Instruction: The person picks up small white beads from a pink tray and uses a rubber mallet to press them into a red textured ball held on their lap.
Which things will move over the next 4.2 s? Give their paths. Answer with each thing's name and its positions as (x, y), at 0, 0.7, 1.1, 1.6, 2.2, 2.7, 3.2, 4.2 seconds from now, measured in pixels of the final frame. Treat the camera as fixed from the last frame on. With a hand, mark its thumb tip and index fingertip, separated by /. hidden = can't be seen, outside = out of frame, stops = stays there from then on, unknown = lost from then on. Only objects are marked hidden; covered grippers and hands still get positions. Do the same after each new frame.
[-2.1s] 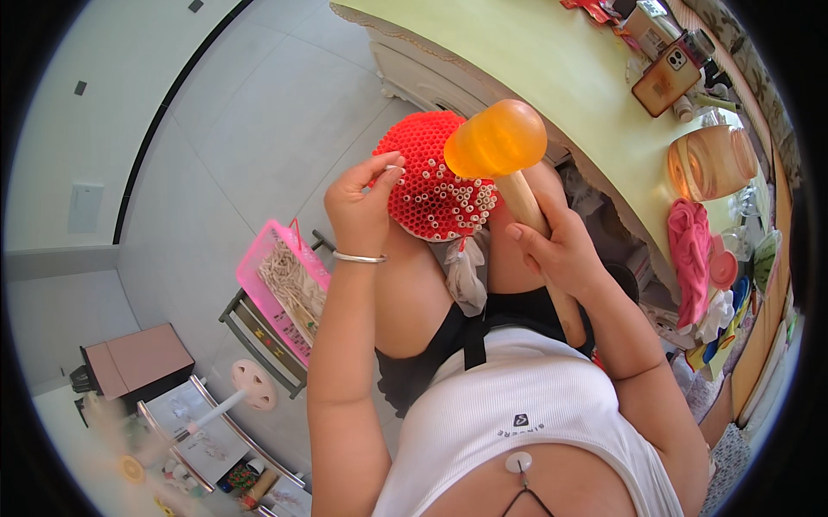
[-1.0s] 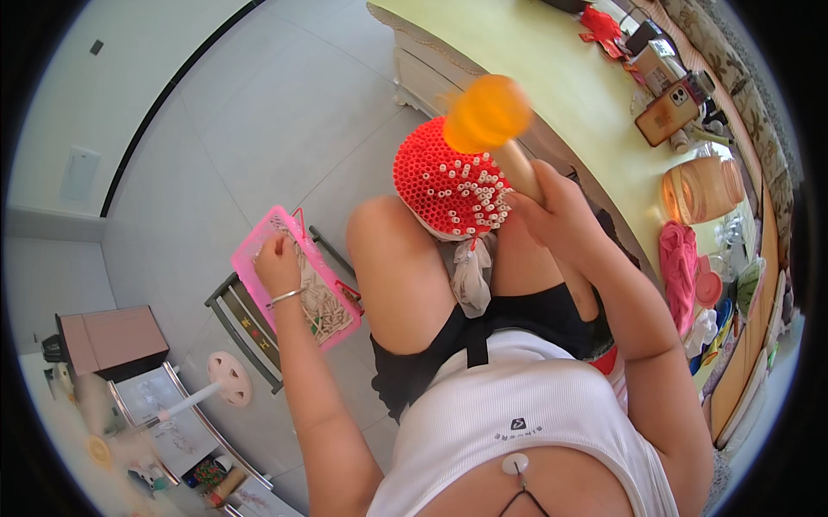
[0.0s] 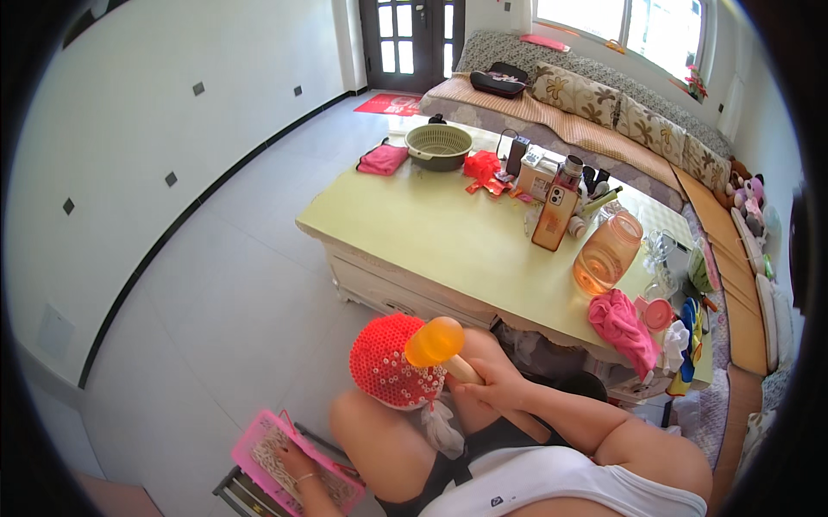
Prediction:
orange rubber mallet with wooden handle: (454, 363) (457, 356) (457, 357) (456, 358) (451, 354) (428, 344) (461, 347) (459, 358)
first bunch of small white tube beads: hidden (289, 473) (372, 376) hidden hidden (354, 387) (370, 367) hidden
left hand: (290, 439)/(291, 443) (268, 460)/(273, 458) (379, 371)/(377, 366) (394, 366)/(394, 362) (396, 365)/(398, 364) (347, 374)/(351, 367) (383, 359)/(383, 357) (389, 361)/(386, 358)
right hand: (457, 387)/(461, 379) (462, 383)/(460, 376) (463, 384)/(462, 375) (463, 385)/(464, 378) (458, 386)/(463, 380) (451, 374)/(446, 355) (469, 378)/(465, 365) (467, 385)/(467, 379)

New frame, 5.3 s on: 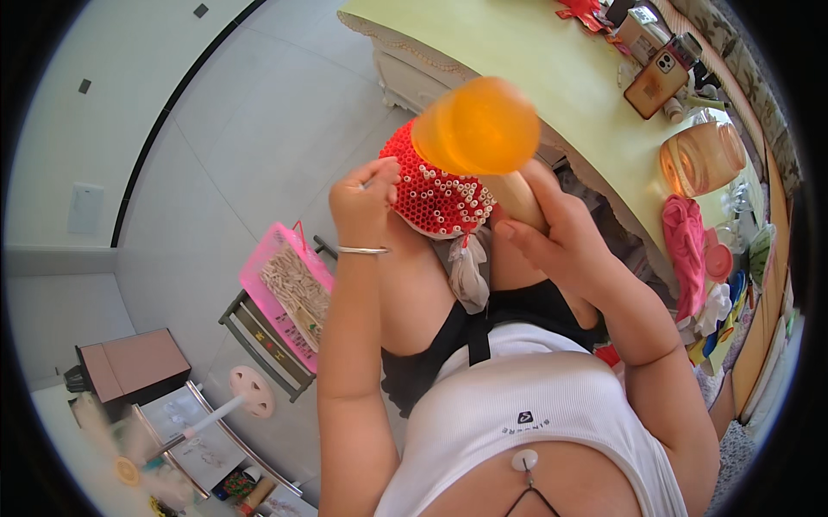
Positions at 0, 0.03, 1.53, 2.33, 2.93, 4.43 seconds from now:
orange rubber mallet with wooden handle: (499, 173) (504, 178) (523, 185) (513, 186) stops
left hand: (402, 171)/(401, 171) (391, 170)/(393, 170) (298, 267)/(302, 262) (288, 304)/(287, 303) (411, 185)/(408, 181) (423, 181)/(422, 183)
right hand: (497, 227)/(509, 203) (493, 225)/(506, 200) (522, 225)/(518, 208) (514, 227)/(515, 214) stops

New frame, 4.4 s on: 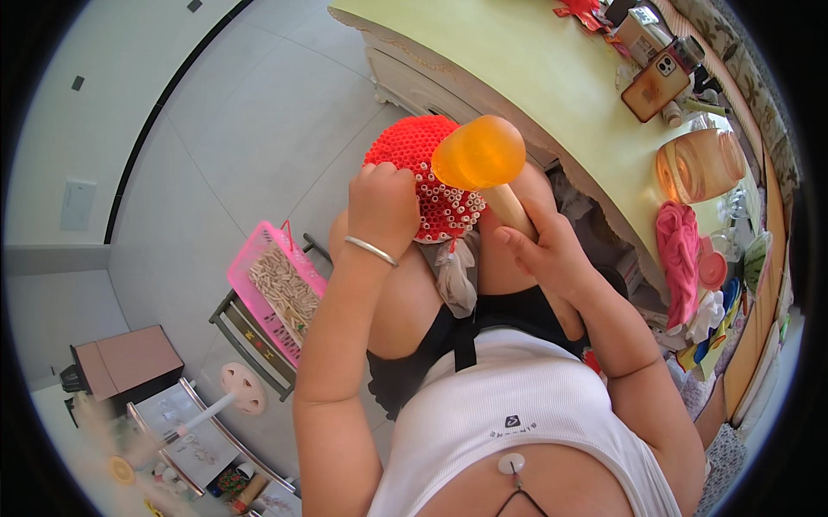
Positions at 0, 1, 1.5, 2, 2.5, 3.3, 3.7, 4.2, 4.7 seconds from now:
orange rubber mallet with wooden handle: (497, 190) (476, 180) (452, 196) (494, 186) (484, 195) (472, 181) (477, 191) (475, 199) (472, 201)
left hand: (408, 184)/(407, 187) (304, 292)/(303, 292) (297, 265)/(293, 262) (398, 183)/(396, 177) (401, 186)/(403, 180) (310, 301)/(307, 301) (296, 263)/(291, 261) (389, 193)/(387, 188) (389, 196)/(391, 195)
right hand: (499, 232)/(501, 213) (470, 232)/(474, 203) (459, 236)/(478, 218) (491, 228)/(496, 210) (481, 238)/(490, 227) (471, 231)/(480, 208) (480, 235)/(483, 220) (475, 235)/(482, 225) (470, 237)/(481, 226)

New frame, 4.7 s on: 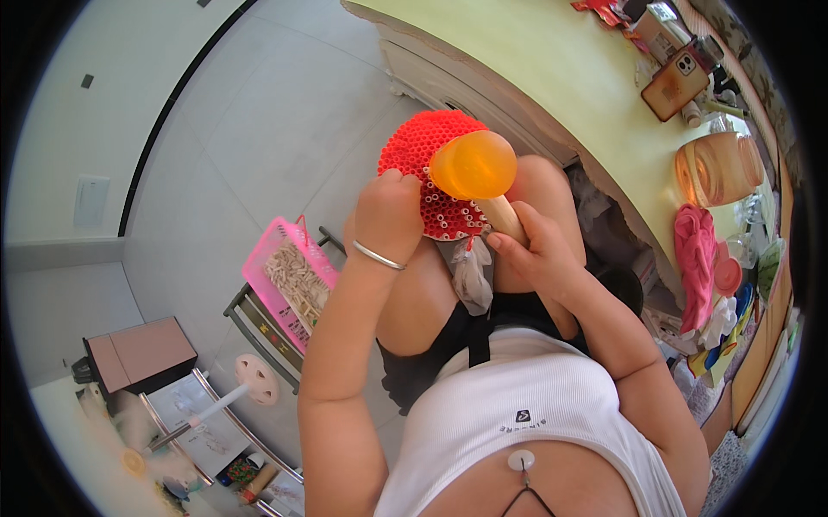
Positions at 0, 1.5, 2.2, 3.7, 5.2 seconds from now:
orange rubber mallet with wooden handle: (492, 200) (504, 183) (502, 183) (492, 199) (484, 204)
left hand: (406, 192)/(408, 192) (337, 296)/(336, 297) (330, 284)/(326, 279) (392, 200)/(390, 191) (308, 281)/(304, 278)
right hand: (489, 237)/(500, 226) (500, 224)/(507, 214) (500, 219)/(504, 207) (489, 238)/(506, 225) (483, 248)/(495, 237)

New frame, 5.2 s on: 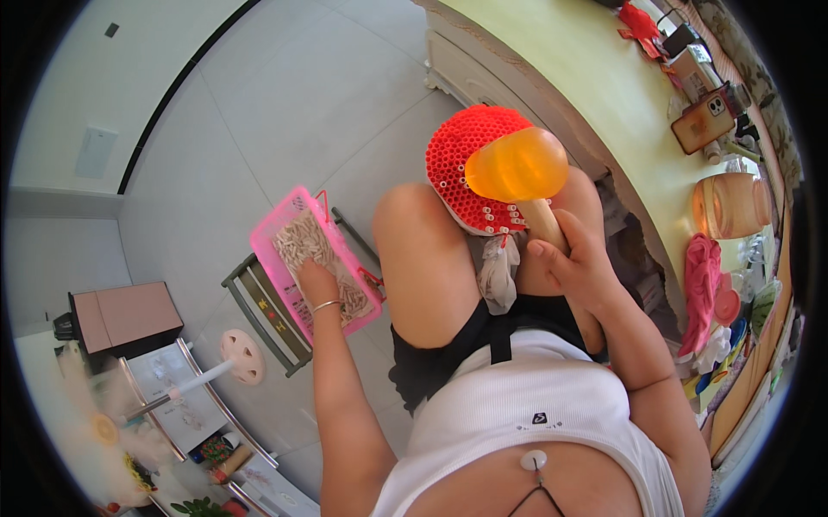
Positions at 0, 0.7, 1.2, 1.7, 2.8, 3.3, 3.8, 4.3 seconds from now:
orange rubber mallet with wooden handle: (532, 202) (526, 201) (502, 215) (528, 197) (554, 205) (552, 207) (546, 209) (532, 224)
third bunch of small white tube beads: hidden hidden hidden hidden (311, 235) (445, 191) (470, 201) (459, 209)
left hand: (318, 260)/(315, 255) (435, 186)/(433, 174) (331, 204)/(326, 197) (346, 269)/(339, 269) (316, 236)/(317, 232) (438, 195)/(443, 194) (475, 205)/(470, 200) (463, 211)/(461, 200)
right hand: (527, 243)/(536, 235) (522, 242)/(535, 242) (493, 243)/(514, 221) (526, 240)/(527, 218) (551, 247)/(553, 238) (551, 249)/(550, 236) (545, 249)/(547, 241) (533, 259)/(550, 241)

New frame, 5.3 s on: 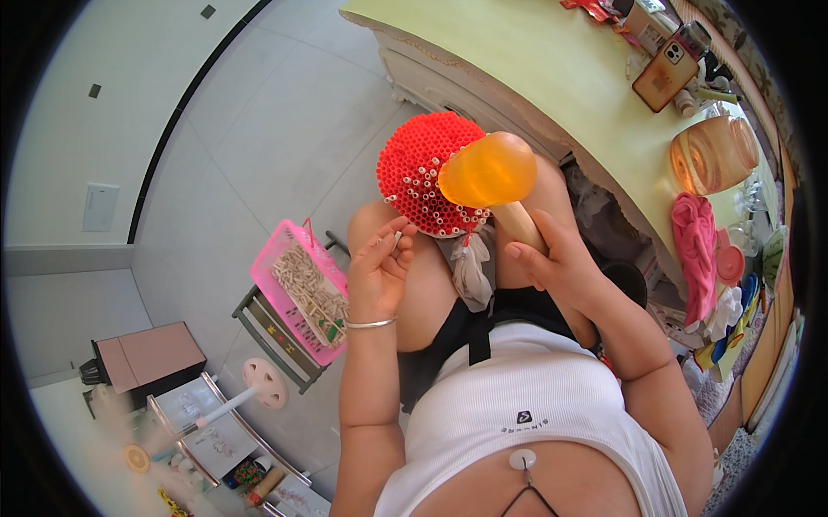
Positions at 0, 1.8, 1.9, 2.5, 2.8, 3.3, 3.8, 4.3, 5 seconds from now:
orange rubber mallet with wooden handle: (506, 207) (503, 193) (504, 193) (488, 203) (466, 226) (436, 211) (472, 196) (466, 166) (482, 201)
third bunch of small white tube beads: (397, 237) (388, 217) (390, 215) hidden hidden hidden (377, 213) (403, 218) hidden
left hand: (387, 233)/(397, 221) (390, 220)/(391, 210) (390, 219)/(391, 209) (403, 210)/(404, 204) (345, 226)/(351, 213) (363, 235)/(359, 223) (379, 211)/(382, 210) (395, 220)/(391, 219) (405, 207)/(404, 198)
right hand: (504, 249)/(515, 241) (506, 231)/(510, 219) (506, 230)/(510, 218) (490, 243)/(503, 236) (463, 260)/(481, 241) (454, 241)/(475, 224) (478, 237)/(495, 222) (465, 214)/(483, 208) (482, 242)/(496, 237)

